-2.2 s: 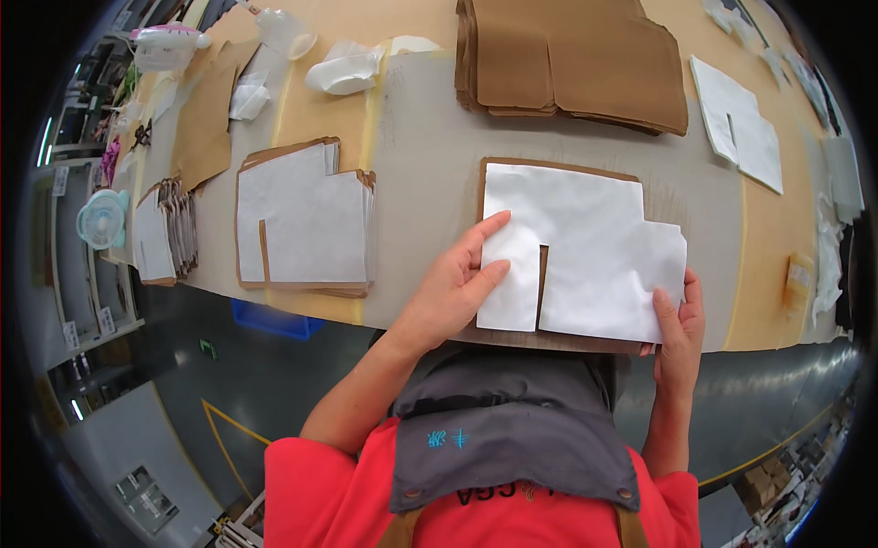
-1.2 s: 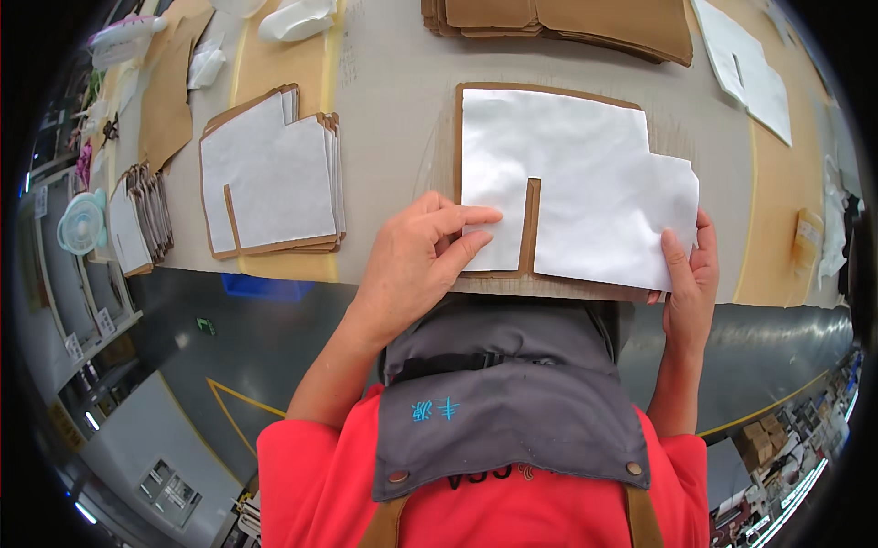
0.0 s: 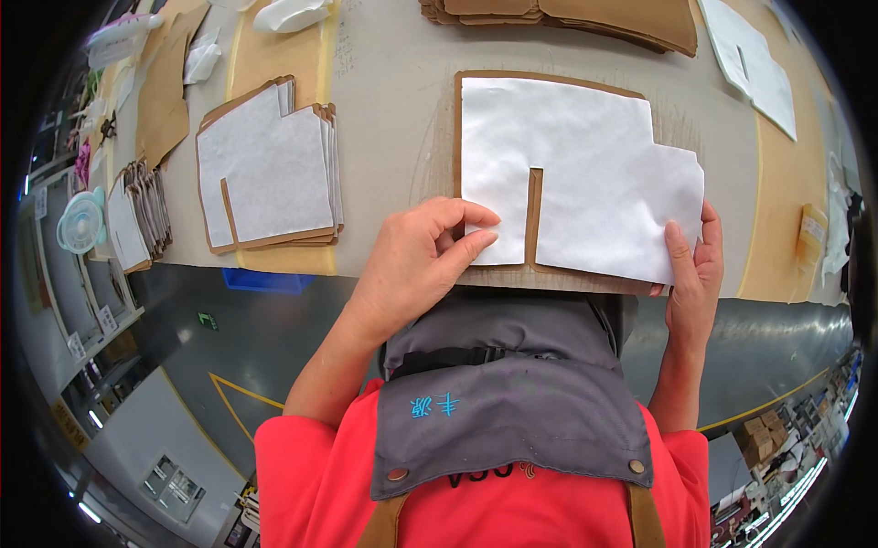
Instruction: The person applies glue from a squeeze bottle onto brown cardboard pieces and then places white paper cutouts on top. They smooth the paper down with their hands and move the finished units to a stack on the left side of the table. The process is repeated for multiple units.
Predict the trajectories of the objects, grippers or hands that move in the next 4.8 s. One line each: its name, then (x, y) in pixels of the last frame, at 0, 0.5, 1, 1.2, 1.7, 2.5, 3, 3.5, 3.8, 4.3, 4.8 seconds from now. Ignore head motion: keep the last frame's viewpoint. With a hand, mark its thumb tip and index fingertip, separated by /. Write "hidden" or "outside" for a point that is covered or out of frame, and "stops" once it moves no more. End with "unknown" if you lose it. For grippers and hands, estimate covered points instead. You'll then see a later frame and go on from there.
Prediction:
left hand: (486, 237)/(486, 222) (461, 249)/(504, 229) (501, 231)/(551, 206) (561, 226)/(605, 199) (577, 225)/(614, 196) (614, 235)/(648, 224) (515, 195)/(575, 181) (447, 243)/(500, 230) (447, 255)/(499, 244) (528, 134)/(518, 70) (524, 183)/(498, 102)
right hand: (675, 220)/(686, 193) (674, 221)/(683, 192) (672, 224)/(688, 194) (669, 223)/(690, 193) (661, 226)/(695, 192) (692, 245)/(711, 219) (681, 280)/(681, 252) (620, 305)/(642, 246) (566, 314)/(581, 240) (553, 156)/(574, 78) (600, 200)/(647, 131)

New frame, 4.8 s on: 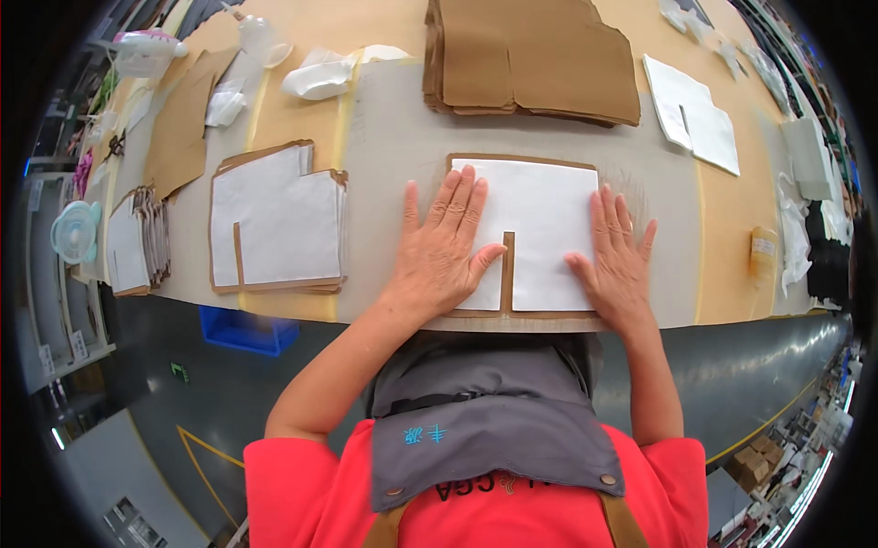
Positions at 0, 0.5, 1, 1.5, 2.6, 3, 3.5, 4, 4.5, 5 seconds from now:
white paper cutout: (535, 237) (535, 237) (539, 233) (533, 236) (550, 273) (634, 402) (700, 243) (688, 237) stops
left hand: (498, 246)/(478, 179) (450, 244)/(411, 184) unknown
right hand: (561, 257)/(599, 195) (564, 213)/(577, 177) (494, 170)/(495, 167) (504, 176)/(500, 171) (573, 301)/(572, 301) (653, 465)/(674, 454) (739, 202)/(744, 191) (712, 195)/(716, 162) (582, 183)/(588, 156) (589, 209)/(607, 199)

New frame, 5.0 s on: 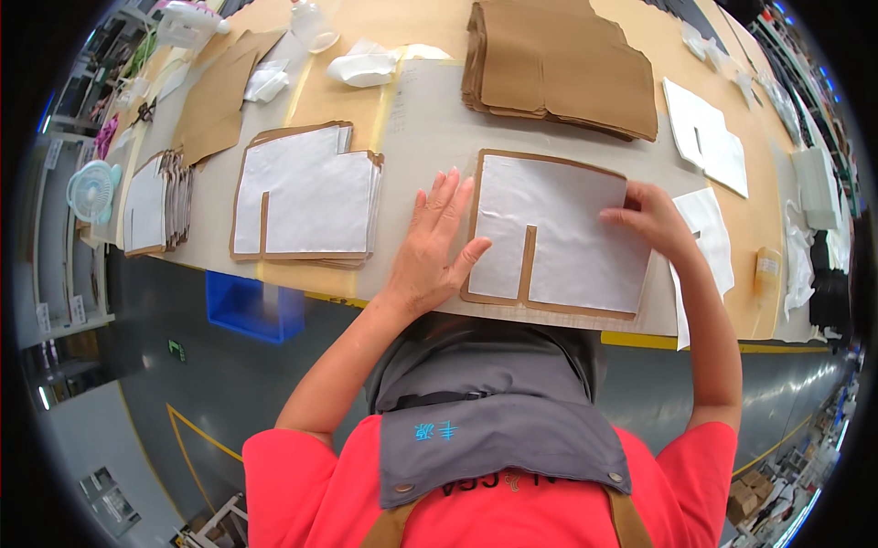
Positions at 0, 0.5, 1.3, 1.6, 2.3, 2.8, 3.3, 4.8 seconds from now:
brown cardboard piece with white lining: (557, 236) (530, 197) (303, 191) stops
plain brown cardboard piece: (565, 63) (565, 63) (565, 63) (561, 51) (582, 51) (622, 66) (562, 246) (579, 240)
small amber glue bottle: (766, 270) (766, 270) (766, 270) (766, 270) (766, 270) (766, 270) (766, 270) (787, 308)
left hand: (488, 247)/(468, 180) (460, 227)/(457, 186) (270, 198)/(259, 178) (295, 191)/(290, 167) (535, 8)/(534, 25) (591, 58)/(611, 42) (497, 210)/(475, 145) (587, 358)/(620, 289)
right hand: (605, 216)/(622, 208) (650, 190)/(645, 169) (506, 111)/(513, 91) (499, 112)/(508, 94) (552, 94)/(557, 83) (681, 108)/(679, 85) (629, 237)/(634, 221) (801, 308)/(800, 289)

